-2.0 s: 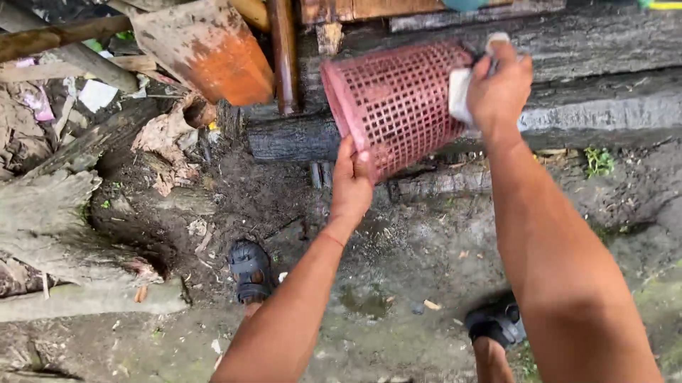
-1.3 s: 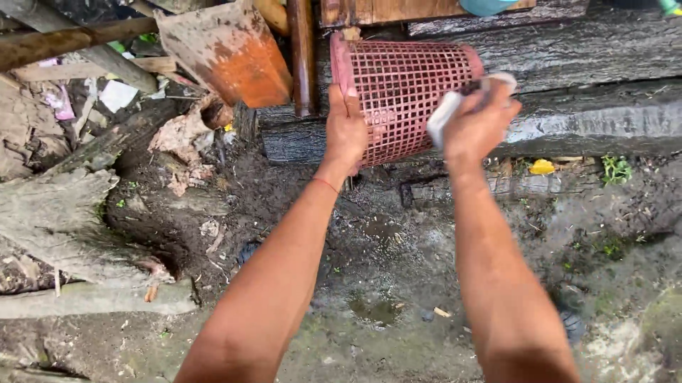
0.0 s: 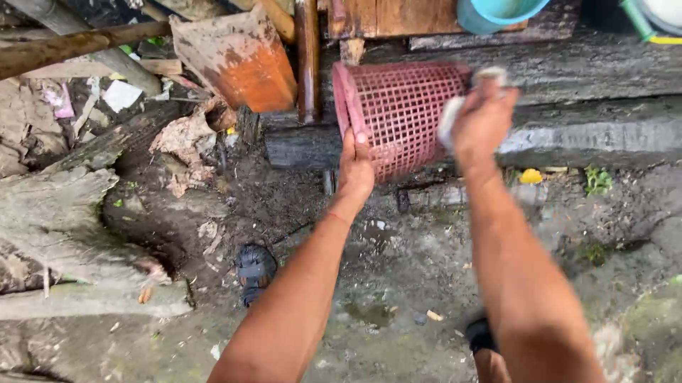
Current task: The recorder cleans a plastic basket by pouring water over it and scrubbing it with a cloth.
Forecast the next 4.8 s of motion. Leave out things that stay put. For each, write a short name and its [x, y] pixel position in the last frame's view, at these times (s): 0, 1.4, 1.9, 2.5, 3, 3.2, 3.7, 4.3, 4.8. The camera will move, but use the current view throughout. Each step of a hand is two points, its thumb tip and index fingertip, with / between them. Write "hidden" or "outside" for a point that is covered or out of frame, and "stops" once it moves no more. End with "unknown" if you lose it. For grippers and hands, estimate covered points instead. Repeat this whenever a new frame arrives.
pink plastic basket: [401, 117] [409, 121] [408, 112] [413, 125] [409, 134] [408, 136] [407, 110] [404, 106] [423, 114]
white cloth: [456, 115] [370, 145] [370, 131] [403, 117] [390, 127] [407, 107] [370, 121] [387, 115] [390, 144]
left hand: [364, 135]/[364, 126] [378, 159]/[375, 142] [372, 138]/[375, 128] [373, 160]/[371, 141] [373, 146]/[375, 132] [374, 154]/[380, 141] [370, 139]/[375, 126] [376, 169]/[378, 153] [392, 155]/[396, 136]
right hand: [478, 92]/[480, 91] [370, 154]/[361, 146] [359, 130]/[345, 124] [379, 85]/[380, 69] [377, 80]/[376, 82] [393, 62]/[398, 56] [363, 111]/[356, 99] [366, 81]/[363, 70] [384, 139]/[378, 129]

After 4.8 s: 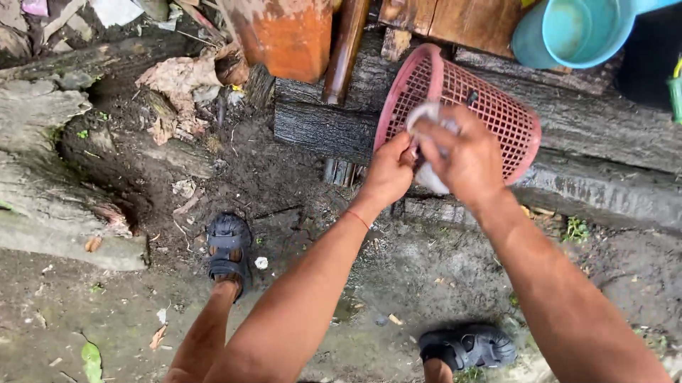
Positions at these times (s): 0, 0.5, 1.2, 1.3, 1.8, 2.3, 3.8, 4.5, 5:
pink plastic basket: [458, 117] [445, 107] [449, 101] [445, 97] [434, 113] [452, 65] [431, 111] [437, 138] [423, 76]
white cloth: [428, 144] [458, 97] [434, 108] [411, 124] [437, 100] [416, 124] [429, 106] [417, 120] [523, 158]
left hand: [414, 151]/[423, 133] [406, 146]/[416, 130] [397, 138]/[403, 125] [397, 141]/[404, 129] [379, 165]/[385, 153] [393, 127]/[398, 115] [410, 132]/[411, 118] [397, 192]/[398, 174] [436, 159]/[442, 138]
right hand: [423, 136]/[421, 124] [458, 46]/[462, 33] [432, 73]/[431, 68] [407, 134]/[400, 122] [427, 50]/[429, 35] [404, 127]/[399, 111] [420, 70]/[422, 57] [394, 71]/[398, 61] [545, 113]/[549, 109]

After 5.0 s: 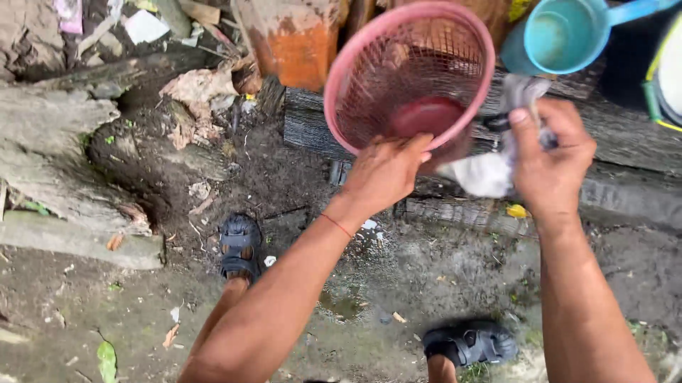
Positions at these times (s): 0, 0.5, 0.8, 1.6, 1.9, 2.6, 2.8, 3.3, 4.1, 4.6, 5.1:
pink plastic basket: [410, 85] [416, 107] [426, 110] [427, 112] [428, 115] [436, 120] [439, 128] [448, 126] [407, 165] [428, 97] [436, 116]
white cloth: [499, 154] [484, 150] [498, 128] [475, 138] [528, 157] [476, 70] [416, 66] [510, 120] [444, 120] [481, 139] [511, 105]
left hand: [423, 156]/[428, 139] [405, 140]/[413, 100] [359, 103]/[361, 53] [361, 110]/[365, 66] [361, 116]/[360, 67] [384, 88]/[390, 64] [386, 97]/[411, 59] [390, 109]/[407, 65] [410, 108]/[412, 88] [379, 72]/[380, 50] [408, 87]/[409, 49]
right hand: [514, 114]/[518, 111] [472, 134]/[487, 122] [492, 112]/[497, 106] [478, 114]/[491, 106] [555, 123]/[552, 120] [476, 82]/[509, 41] [428, 84]/[421, 39] [506, 123]/[541, 114] [430, 130]/[481, 110] [474, 138]/[490, 135] [511, 130]/[526, 98]

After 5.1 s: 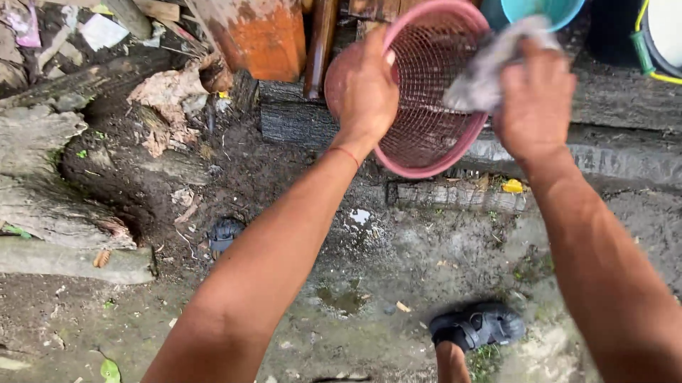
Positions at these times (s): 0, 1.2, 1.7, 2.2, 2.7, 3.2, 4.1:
pink plastic basket: [416, 89] [409, 102] [414, 95] [416, 100] [432, 97] [433, 101] [407, 89]
white cloth: [494, 70] [357, 144] [385, 162] [363, 117] [405, 93] [470, 72] [376, 142]
left hand: [382, 62]/[378, 19] [363, 69]/[362, 47] [360, 60]/[360, 44] [339, 79]/[354, 61] [384, 79]/[396, 60] [438, 116]/[443, 88] [335, 61]/[335, 45]
right hand: [498, 97]/[509, 60] [359, 175]/[361, 153] [393, 184]/[390, 161] [355, 100]/[358, 100] [427, 56]/[412, 68] [496, 39]/[469, 54] [356, 105]/[356, 100]

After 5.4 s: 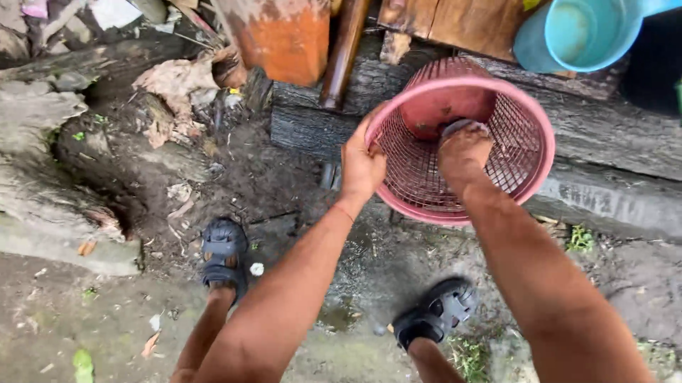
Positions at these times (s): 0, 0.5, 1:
pink plastic basket: [458, 138] [479, 135] [480, 137]
white cloth: [462, 130] [422, 143] [409, 144]
left hand: [372, 152]/[381, 114] [398, 145]/[406, 107] [391, 146]/[400, 115]
right hand: [416, 110]/[409, 112] [433, 151]/[448, 138] [411, 158]/[415, 144]

